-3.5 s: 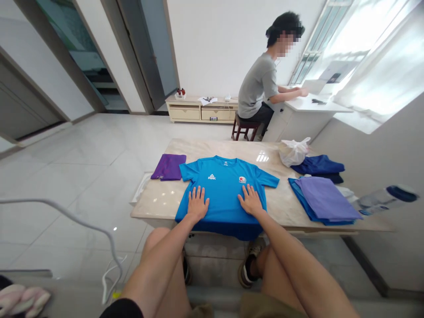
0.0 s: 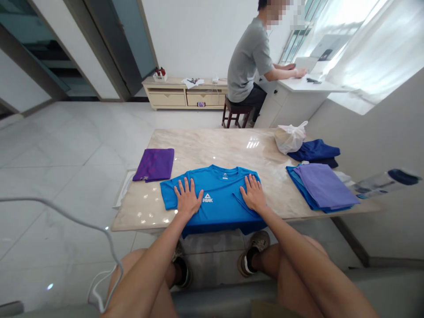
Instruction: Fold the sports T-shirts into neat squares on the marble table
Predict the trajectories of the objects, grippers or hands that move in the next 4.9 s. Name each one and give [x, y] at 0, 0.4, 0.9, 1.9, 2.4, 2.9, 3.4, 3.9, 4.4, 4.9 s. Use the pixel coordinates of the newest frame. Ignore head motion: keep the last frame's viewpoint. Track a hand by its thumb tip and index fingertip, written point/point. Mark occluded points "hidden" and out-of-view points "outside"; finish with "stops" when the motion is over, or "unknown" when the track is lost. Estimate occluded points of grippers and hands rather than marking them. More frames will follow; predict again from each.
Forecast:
bright blue sports T-shirt: [222, 203] [223, 196] [219, 195] [221, 190] [228, 189] [229, 189] [228, 189] [229, 189] [225, 188] [223, 190]
right hand: [241, 186]/[245, 176] [238, 172]/[242, 163] [237, 174]/[241, 164] [238, 178]/[242, 177] [244, 177]/[248, 179] [246, 180]/[248, 181] [243, 182]/[247, 183] stops

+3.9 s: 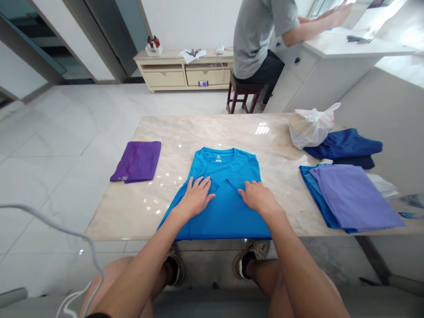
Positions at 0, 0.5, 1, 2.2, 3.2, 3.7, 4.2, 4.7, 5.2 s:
bright blue sports T-shirt: [223, 196] [218, 196] [215, 197] [210, 201] stops
left hand: [214, 194]/[215, 183] [193, 180]/[192, 168] [196, 198]/[197, 187] [201, 192]/[204, 192] [211, 184]/[215, 183] [211, 186]/[213, 186] [212, 186]/[213, 186] [212, 182]/[213, 185] [211, 184]/[215, 183]
right hand: [241, 189]/[246, 188] [241, 189]/[246, 187] [238, 189]/[243, 186] [215, 188]/[217, 188] [201, 163]/[198, 171] [199, 164]/[198, 172] [200, 164]/[198, 173] [204, 162]/[201, 170] [200, 165]/[197, 172]

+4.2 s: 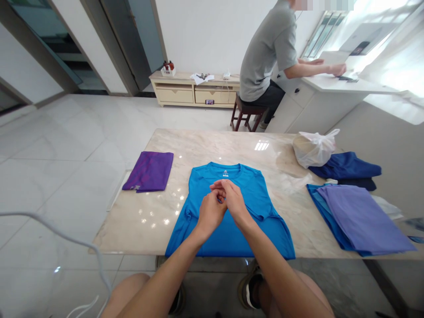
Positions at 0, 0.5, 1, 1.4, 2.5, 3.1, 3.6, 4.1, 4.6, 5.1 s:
bright blue sports T-shirt: [227, 217] [227, 217] [227, 217] [227, 217] [227, 217] [229, 216] [225, 227] [224, 222] [225, 226] [226, 207]
left hand: [227, 199]/[228, 200] [228, 195]/[229, 198] [226, 198]/[230, 196] [227, 199]/[231, 197] [232, 199]/[229, 202] [206, 200]/[208, 187] [201, 221]/[204, 208] [190, 193]/[185, 182] [191, 199]/[188, 192] [190, 162]/[188, 159]
right hand: [220, 177]/[215, 185] [223, 176]/[218, 183] [219, 178]/[215, 185] [220, 178]/[215, 184] [223, 179]/[219, 187] [253, 200]/[248, 189] [251, 219]/[247, 208] [253, 193]/[252, 178] [261, 207]/[255, 195] [258, 164]/[258, 162]

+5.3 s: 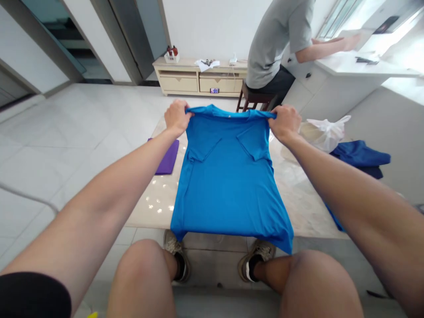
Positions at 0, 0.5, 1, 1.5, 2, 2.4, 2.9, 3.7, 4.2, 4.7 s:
bright blue sports T-shirt: [229, 177] [230, 179] [228, 175] [231, 179] [230, 178] [228, 176] [234, 192] [232, 189] [227, 188] [224, 184]
left hand: [192, 113]/[189, 111] [189, 190]/[192, 190] [214, 200]/[213, 186] [217, 191]/[217, 187] [284, 227]/[267, 205] [263, 206]/[263, 207] [276, 218]/[271, 215] [270, 201]/[267, 205] [243, 196]/[238, 189] [231, 185]/[226, 182]
right hand: [271, 116]/[271, 114] [276, 188]/[272, 187] [252, 192]/[251, 182] [268, 185]/[271, 189] [289, 185]/[291, 189] [292, 176]/[290, 183] [273, 186]/[277, 191] [268, 166]/[269, 165] [267, 155]/[270, 163] [258, 147]/[259, 158]

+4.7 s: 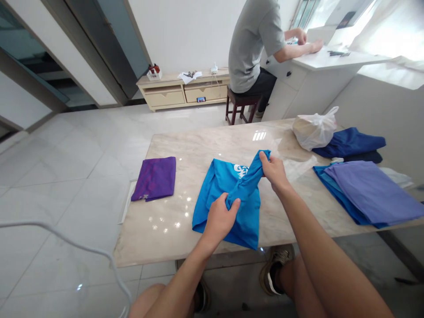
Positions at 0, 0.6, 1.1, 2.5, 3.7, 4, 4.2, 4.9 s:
bright blue sports T-shirt: [231, 198] [229, 203] [225, 200] [227, 202] [231, 208] [232, 208] [232, 208] [234, 177]
left hand: [238, 199]/[232, 195] [211, 205]/[208, 200] [191, 204]/[194, 199] [221, 208]/[223, 197] [213, 197]/[208, 196] [221, 193]/[214, 203] [221, 195]/[212, 203] [209, 173]/[204, 174]
right hand: [258, 153]/[261, 164] [231, 161]/[232, 162] [245, 181]/[244, 185] [244, 190]/[241, 183] [252, 191]/[252, 188] [244, 194]/[254, 200] [245, 196]/[255, 198] [264, 163]/[265, 170]

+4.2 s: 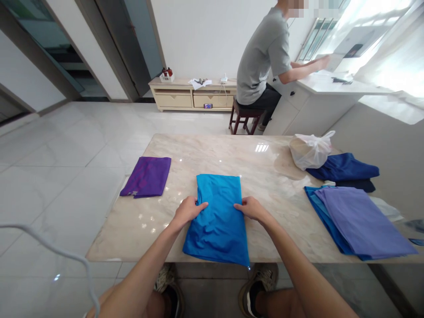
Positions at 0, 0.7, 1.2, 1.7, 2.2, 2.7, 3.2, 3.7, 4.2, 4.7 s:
bright blue sports T-shirt: [218, 217] [221, 187] [218, 208] [217, 212] stops
left hand: [209, 203]/[199, 209] [197, 179]/[193, 179] [193, 185]/[189, 183] [221, 195]/[223, 193] [226, 198]/[228, 199] [221, 199]/[223, 202] [222, 201]/[222, 204] stops
right hand: [233, 206]/[242, 211] [250, 177]/[252, 183] [245, 180]/[249, 183] [244, 174]/[222, 176] [238, 179]/[223, 177] [226, 182]/[215, 180] [222, 184]/[211, 183] stops

